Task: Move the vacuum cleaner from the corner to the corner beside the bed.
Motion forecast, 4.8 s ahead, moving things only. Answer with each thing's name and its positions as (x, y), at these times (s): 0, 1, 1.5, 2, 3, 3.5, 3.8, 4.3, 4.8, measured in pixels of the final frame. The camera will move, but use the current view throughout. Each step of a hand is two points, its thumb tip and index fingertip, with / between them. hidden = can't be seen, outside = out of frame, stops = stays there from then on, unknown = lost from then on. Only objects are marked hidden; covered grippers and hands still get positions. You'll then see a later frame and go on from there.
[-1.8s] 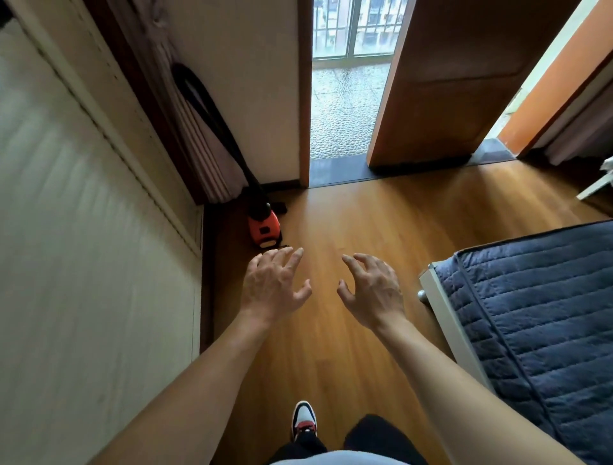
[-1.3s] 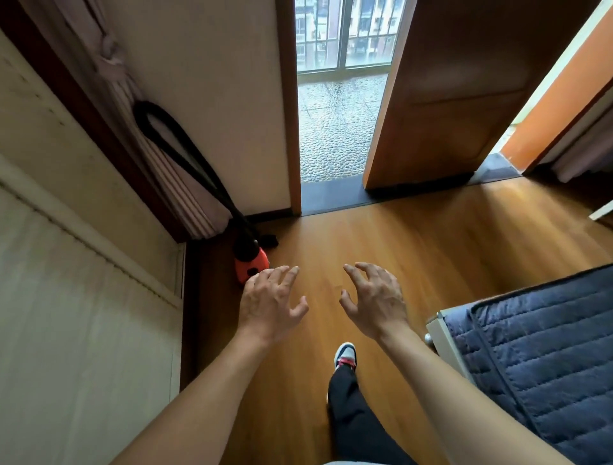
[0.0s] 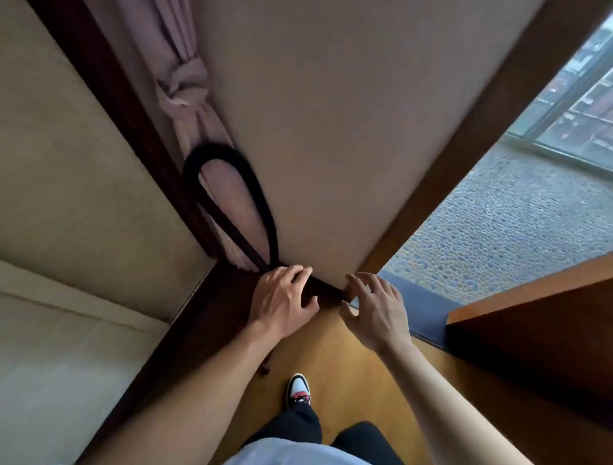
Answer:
red and black vacuum cleaner: (261, 329) (261, 329) (261, 329) (261, 329) (259, 332) (247, 331) (236, 333) (203, 379) (166, 450)
left hand: (314, 297)/(306, 270) (258, 319)/(238, 313) (264, 320)/(251, 316) (262, 314)/(252, 316) (260, 313)/(256, 323) (243, 312)/(243, 322) (231, 308)/(228, 316) (175, 335)/(175, 349) (102, 429)/(108, 456)
right hand: (341, 306)/(349, 278) (283, 300)/(276, 276) (272, 294)/(272, 274) (259, 280)/(260, 263) (253, 273)/(262, 279) (237, 275)/(243, 278) (221, 259)/(228, 262) (124, 235)/(148, 237) outside/(20, 366)

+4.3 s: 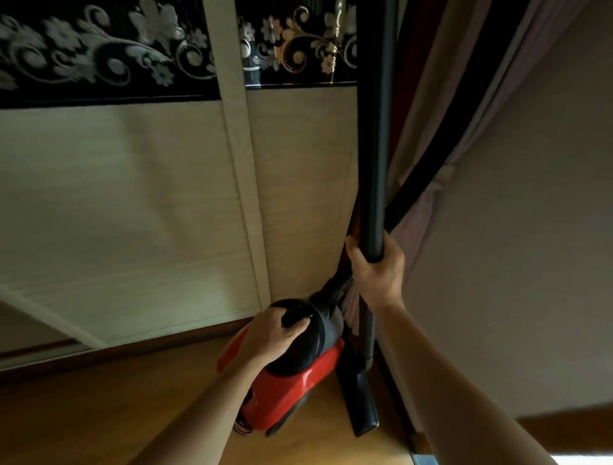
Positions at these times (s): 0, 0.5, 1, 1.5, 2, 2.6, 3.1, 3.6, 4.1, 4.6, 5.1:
red and black vacuum cleaner: (285, 364) (229, 391) (162, 457) outside outside outside outside hidden hidden hidden hidden
left hand: (308, 318)/(298, 326) (245, 328)/(233, 345) (135, 397)/(141, 421) outside outside unknown
right hand: (349, 242)/(361, 253) (257, 253)/(274, 264) (114, 307)/(147, 314) outside unknown

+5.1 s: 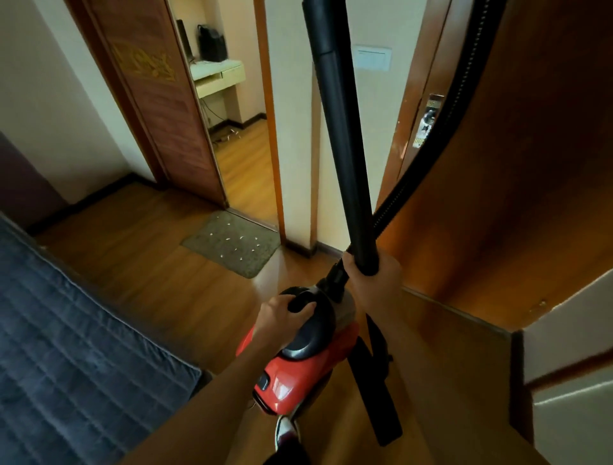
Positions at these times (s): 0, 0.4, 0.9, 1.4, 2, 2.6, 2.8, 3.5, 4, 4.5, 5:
red and black vacuum cleaner: (299, 353) (274, 291) (231, 238) (188, 214) (141, 193) (86, 178) (69, 171) (39, 161) (29, 155) (37, 158) (71, 185)
black power cord with plug: (223, 416) (248, 306) (203, 238) (173, 192) hidden hidden hidden (5, 125) hidden hidden hidden
left hand: (312, 303)/(304, 314) (274, 238)/(270, 248) (223, 185)/(222, 194) (176, 160)/(174, 170) (118, 137)/(120, 146) (57, 125)/(59, 133) (40, 119)/(41, 125) (11, 111)/(12, 116) (3, 107)/(3, 112) (17, 113)/(17, 118) (59, 149)/(60, 154)
right hand: (341, 255)/(357, 267) (289, 191)/(293, 190) (220, 135)/(225, 135) (169, 119)/(174, 118) (114, 103)/(118, 104) (48, 94)/(51, 93) (31, 88)/(32, 85) (4, 82)/(8, 84) (1, 81)/(1, 77) (22, 87)/(21, 84) (64, 123)/(64, 120)

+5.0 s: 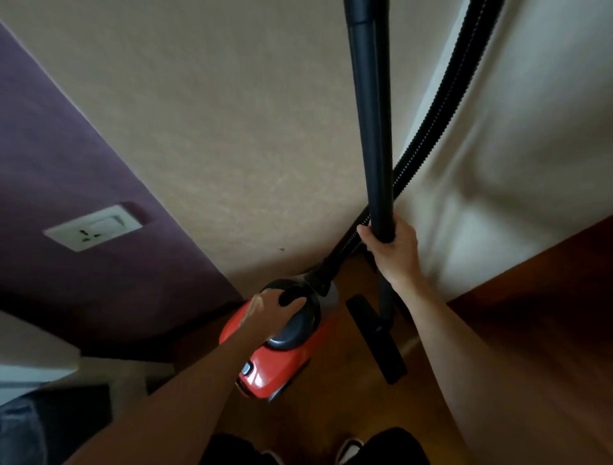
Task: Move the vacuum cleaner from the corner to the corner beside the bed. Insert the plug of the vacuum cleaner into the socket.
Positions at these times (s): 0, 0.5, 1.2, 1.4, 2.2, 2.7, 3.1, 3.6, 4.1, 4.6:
red and black vacuum cleaner: (278, 340) (300, 332) (313, 318) (318, 315) (320, 315) (320, 310) stops
left hand: (302, 298)/(295, 301) (317, 308)/(310, 315) (334, 297)/(326, 305) (340, 293)/(332, 299) (340, 292)/(330, 281) (328, 289)/(319, 272) (273, 308)/(262, 291) (252, 355)/(241, 344) (262, 338)/(256, 328) (282, 334)/(281, 320)
right hand: (361, 227)/(369, 228) (354, 256)/(360, 262) (366, 246)/(371, 250) (369, 245)/(374, 248) (365, 248)/(379, 236) (347, 268)/(360, 254) (278, 304)/(278, 287) (275, 332)/(269, 320) (285, 335)/(280, 320) (295, 329)/(293, 309)

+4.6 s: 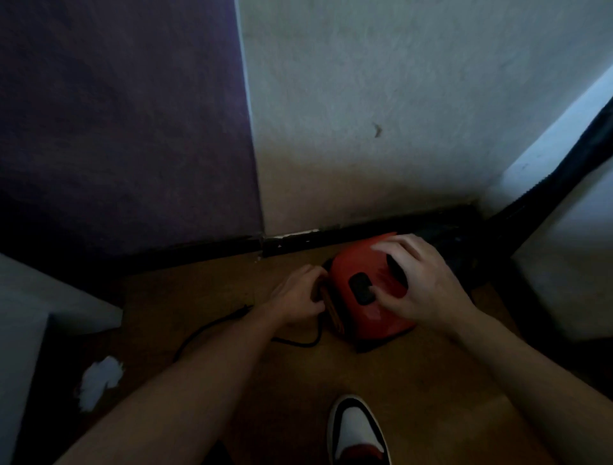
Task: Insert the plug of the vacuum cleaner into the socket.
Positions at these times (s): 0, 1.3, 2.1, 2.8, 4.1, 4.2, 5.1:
black power cord with plug: (241, 312) (238, 321) (203, 324) (182, 322) (186, 320) stops
left hand: (324, 305)/(325, 281) (326, 371)/(315, 382) (299, 270)/(302, 271) (308, 363)/(309, 360) (330, 335)/(328, 337) (331, 347)/(330, 351) (271, 268)/(278, 273)
right hand: (371, 290)/(373, 251) (377, 299)/(376, 253) (387, 273)/(402, 261) stops

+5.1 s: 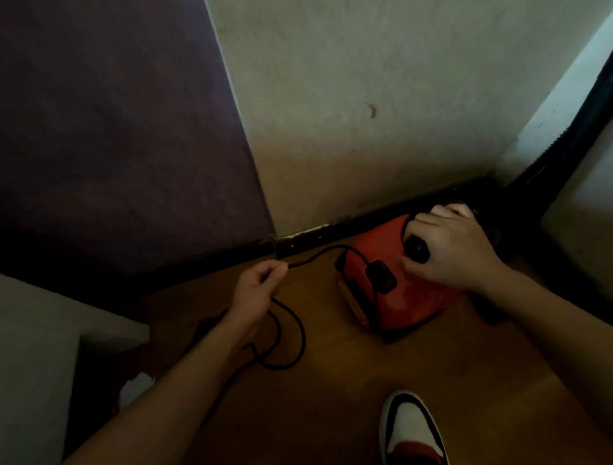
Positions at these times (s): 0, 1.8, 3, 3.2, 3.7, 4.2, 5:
black power cord with plug: (204, 326) (150, 368) (160, 345) (157, 345) (191, 333) (191, 328) (81, 84)
left hand: (283, 266)/(291, 270) (181, 459)/(193, 438) (163, 421)/(160, 384) (162, 414)/(167, 417) (158, 406)/(163, 407) (149, 400)/(153, 400) (144, 352)/(146, 333)
right hand: (400, 259)/(416, 246) (131, 398)/(125, 397) (170, 307)/(175, 303) (143, 330)/(152, 318) (176, 344)/(200, 346) (183, 335)/(204, 336) outside

